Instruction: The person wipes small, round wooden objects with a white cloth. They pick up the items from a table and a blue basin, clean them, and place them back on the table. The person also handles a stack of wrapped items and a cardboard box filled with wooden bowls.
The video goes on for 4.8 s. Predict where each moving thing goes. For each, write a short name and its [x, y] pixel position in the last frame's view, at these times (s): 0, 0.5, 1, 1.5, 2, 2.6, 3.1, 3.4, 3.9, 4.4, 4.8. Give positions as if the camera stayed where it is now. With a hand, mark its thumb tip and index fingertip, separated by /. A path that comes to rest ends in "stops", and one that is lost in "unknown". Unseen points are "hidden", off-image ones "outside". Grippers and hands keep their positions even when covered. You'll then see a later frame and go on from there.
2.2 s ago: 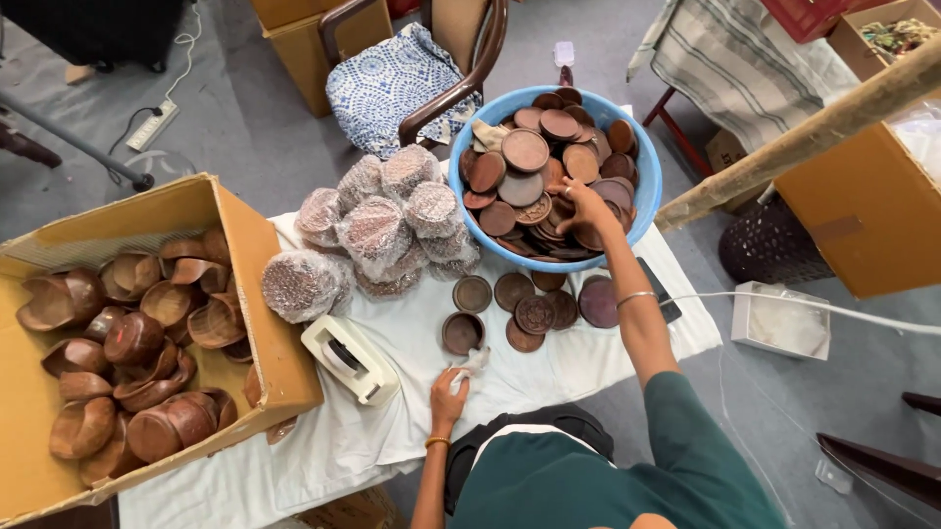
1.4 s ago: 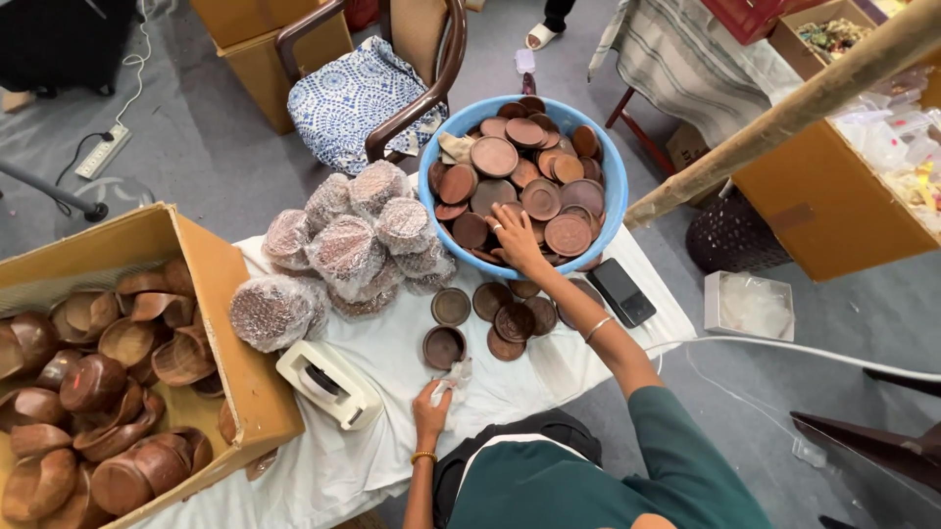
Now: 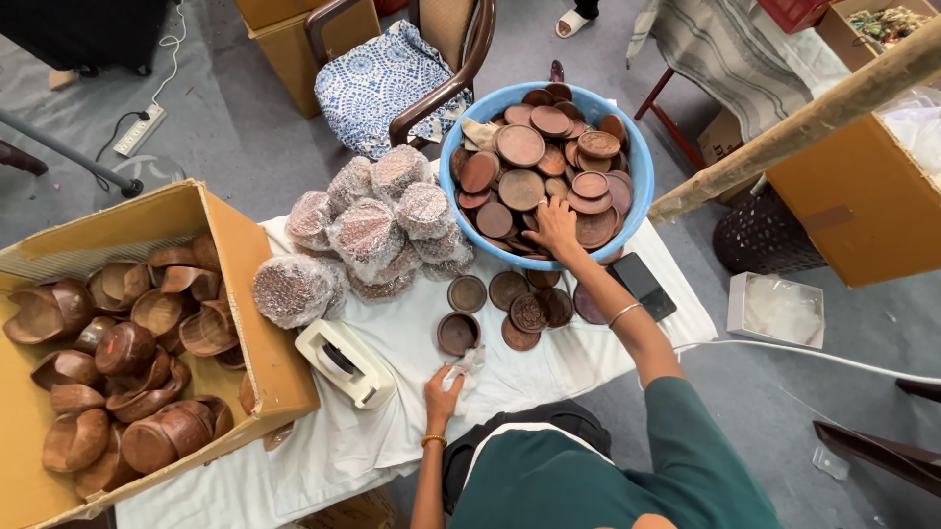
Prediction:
rimmed reddish wooden coaster: [594, 226] [594, 226] [594, 226] [594, 226] [594, 226] [594, 226] [570, 232] stops
small brown wooden coaster: hidden hidden hidden hidden hidden hidden hidden hidden [504, 252] [451, 328] [450, 332]
right hand: [523, 232]/[544, 202] [579, 155]/[589, 155] [519, 241]/[539, 217] [529, 225]/[529, 225] [533, 221]/[548, 211] [560, 175]/[563, 178] [559, 195]/[577, 191] [528, 233]/[548, 205] [521, 241]/[518, 233] [457, 317]/[462, 309] [459, 320]/[466, 315]

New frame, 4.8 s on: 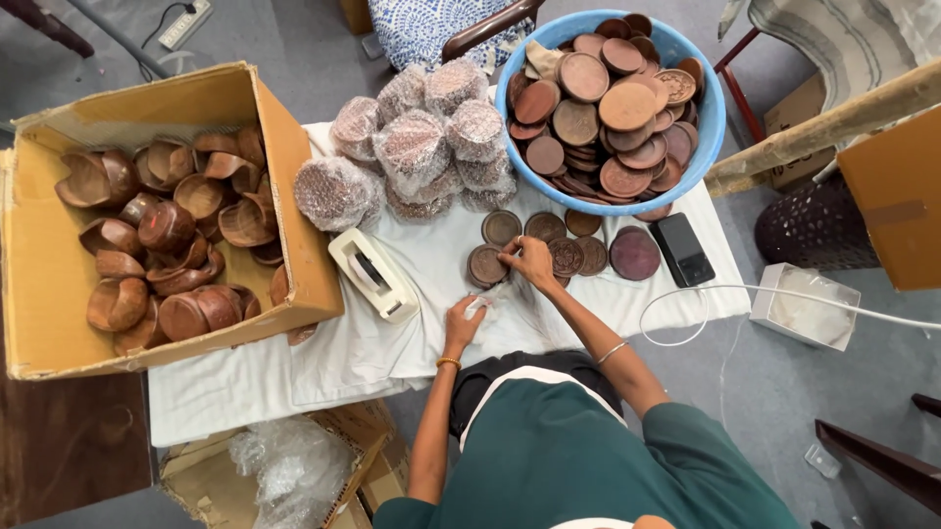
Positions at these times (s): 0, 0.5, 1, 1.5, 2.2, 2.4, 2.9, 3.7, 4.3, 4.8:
small reddish-brown coaster: hidden hidden hidden hidden hidden hidden hidden hidden [509, 234] [488, 259]
right hand: [500, 252]/[507, 249] [485, 282]/[490, 248] [541, 202]/[541, 192] [599, 155]/[604, 151] [506, 281]/[503, 275] [509, 280]/[499, 274] [540, 219]/[532, 208] [559, 173]/[576, 177] [505, 238]/[503, 235] [500, 271]/[502, 263]

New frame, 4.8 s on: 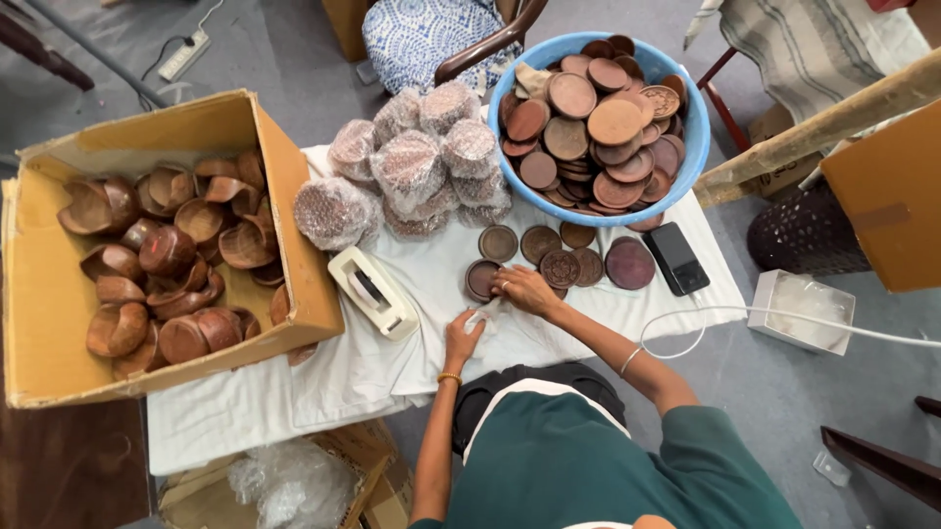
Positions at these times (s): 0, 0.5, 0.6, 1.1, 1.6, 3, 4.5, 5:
round wooden coaster holder: [484, 282] [484, 282] [484, 282] [484, 282] [484, 282] [484, 282] [505, 266] [493, 272]
small brown wooden coaster: hidden hidden hidden hidden hidden [485, 280] [500, 263] [503, 253]
right hand: [495, 289]/[497, 282] [564, 196]/[588, 184] [561, 204]/[585, 189] [573, 201]/[581, 194] [577, 179]/[586, 176] [493, 297]/[495, 273] [501, 291]/[489, 249] [496, 287]/[482, 256]

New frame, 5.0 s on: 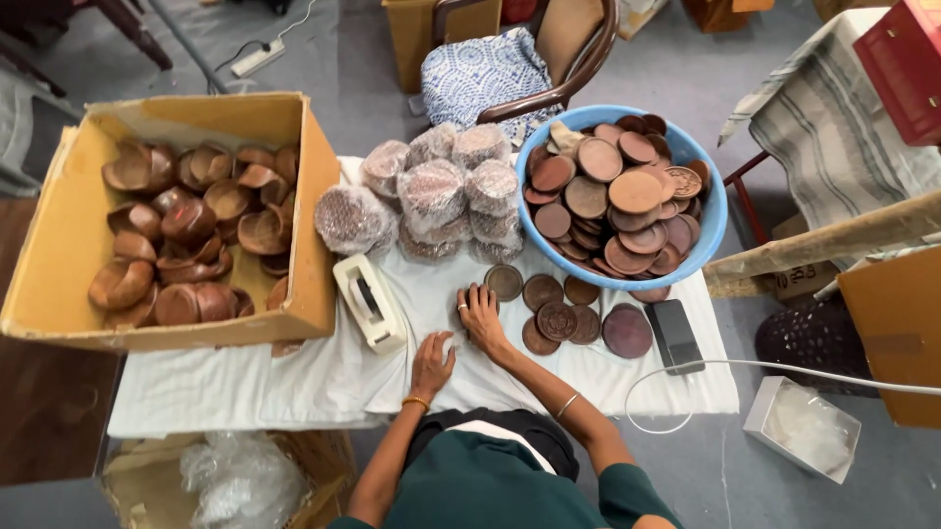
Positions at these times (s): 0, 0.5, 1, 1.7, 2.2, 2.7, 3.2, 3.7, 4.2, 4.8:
white cloth: [453, 342] [463, 342] [459, 346] hidden hidden [470, 345] [493, 307] [540, 289] [544, 295] [536, 298]
round wooden coaster holder: [470, 306] [474, 293] [465, 322] [469, 333] [473, 336] [479, 334] stops
small brown wooden coaster: [483, 289] [487, 278] [486, 295] [484, 318] [449, 295] [423, 293] [427, 282] [424, 275] stops
left hand: [451, 347]/[449, 333] [453, 353]/[453, 338] [474, 353]/[433, 305] [484, 358]/[460, 309] [487, 357]/[455, 320] [472, 350]/[457, 335] [446, 289]/[418, 264] [439, 327]/[416, 296] [444, 289]/[416, 266] [424, 275]/[421, 273]
right hand: [471, 321]/[464, 288] [480, 289]/[490, 256] [471, 326]/[460, 308] [479, 335]/[479, 302] [447, 307]/[448, 275] [431, 313]/[434, 280] [519, 306]/[518, 292] [584, 288]/[555, 279] [541, 300]/[541, 300] [545, 298]/[561, 281]

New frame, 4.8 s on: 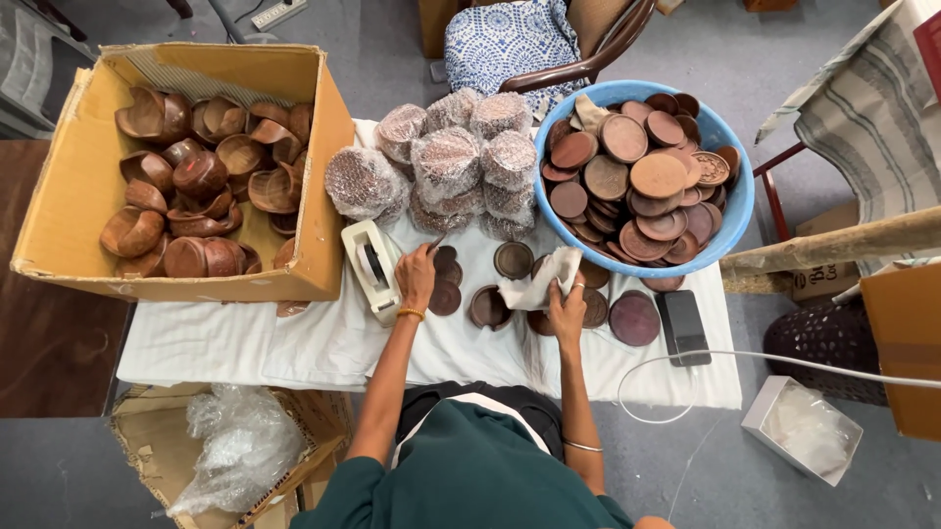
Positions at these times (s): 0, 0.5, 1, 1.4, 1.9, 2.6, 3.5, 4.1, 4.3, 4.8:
white cloth: [545, 279] [509, 252] [486, 276] [531, 265] [494, 262] [494, 264] [491, 258] [481, 256] [474, 259] [462, 266]
small brown wooden coaster: [435, 245] [490, 281] [498, 278] [503, 276] hidden hidden hidden hidden hidden hidden
left hand: [435, 248]/[431, 246] [487, 271]/[499, 266] [466, 268]/[479, 265] [489, 277]/[500, 279] [466, 266]/[484, 288] [464, 274]/[487, 285] [460, 272]/[485, 274] [430, 267]/[474, 258] [439, 271]/[456, 260] [444, 281]/[456, 276]
right hand: [555, 280]/[573, 264] [500, 267]/[512, 241] [503, 305]/[487, 278] [529, 268]/[552, 247] [488, 274]/[502, 262] [482, 274]/[484, 257] [483, 268]/[484, 250] [469, 275]/[481, 243] [455, 284]/[458, 256] [447, 290]/[445, 261]

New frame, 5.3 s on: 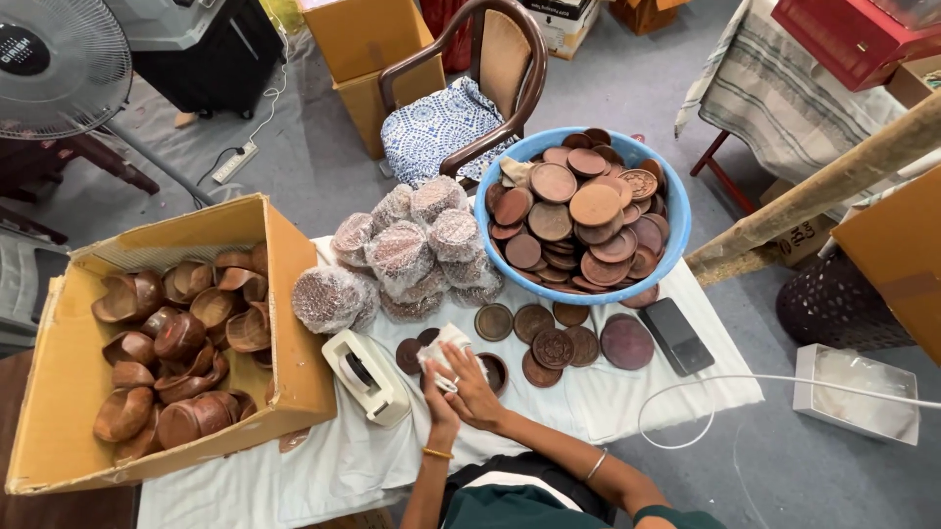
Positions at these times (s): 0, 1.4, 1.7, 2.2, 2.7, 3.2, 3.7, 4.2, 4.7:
white cloth: [443, 354] [456, 362] [455, 354] [465, 341] [464, 341] [461, 351] [456, 351] [460, 346] [474, 344]
left hand: [430, 367]/[433, 352] [476, 382]/[473, 366] [436, 359]/[440, 341] [446, 366]/[462, 343] [452, 375]/[461, 352] [457, 375]/[473, 372] [451, 373]/[458, 360] [430, 356]/[448, 341] [428, 358]/[461, 335]
right hand: [443, 392]/[431, 358] [459, 378]/[449, 354] [451, 391]/[442, 360] [469, 363]/[463, 334] [464, 359]/[459, 332] [462, 374]/[451, 347] [449, 374]/[441, 349] [447, 389]/[440, 353] [469, 361]/[475, 330]

